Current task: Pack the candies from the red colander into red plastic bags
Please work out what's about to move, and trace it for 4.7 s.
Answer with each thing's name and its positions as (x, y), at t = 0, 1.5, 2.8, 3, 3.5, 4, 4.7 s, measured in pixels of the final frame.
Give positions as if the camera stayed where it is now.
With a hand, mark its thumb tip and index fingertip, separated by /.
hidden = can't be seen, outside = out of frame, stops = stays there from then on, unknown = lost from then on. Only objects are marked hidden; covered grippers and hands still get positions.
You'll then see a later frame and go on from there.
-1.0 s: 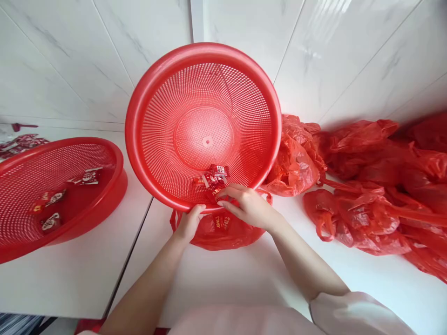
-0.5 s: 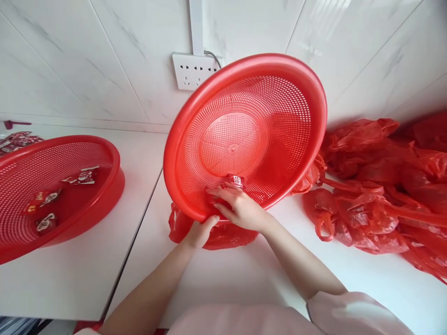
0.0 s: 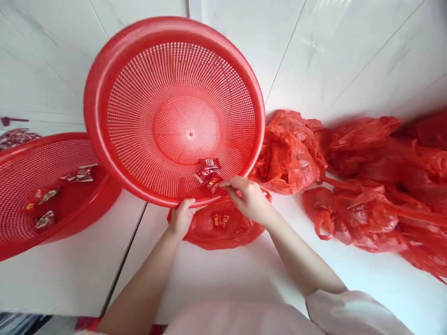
large red plastic colander: (176, 114) (227, 124) hidden (198, 123) (214, 117) (191, 122) (170, 116)
red and gold wrapped candy: (213, 183) (206, 226) stops
red and white candy packet: (205, 174) (214, 182) (222, 201) (224, 220) stops
dark red candy packet: (212, 165) (224, 170) hidden (221, 175) (221, 193) (226, 185) hidden
left hand: (196, 197)/(199, 183) (208, 205)/(209, 191) unknown
right hand: (232, 190)/(217, 188) (221, 193)/(215, 180) (223, 202)/(220, 198) (226, 190)/(222, 188) (223, 206)/(215, 188) (229, 199)/(227, 174) (232, 193)/(222, 174)

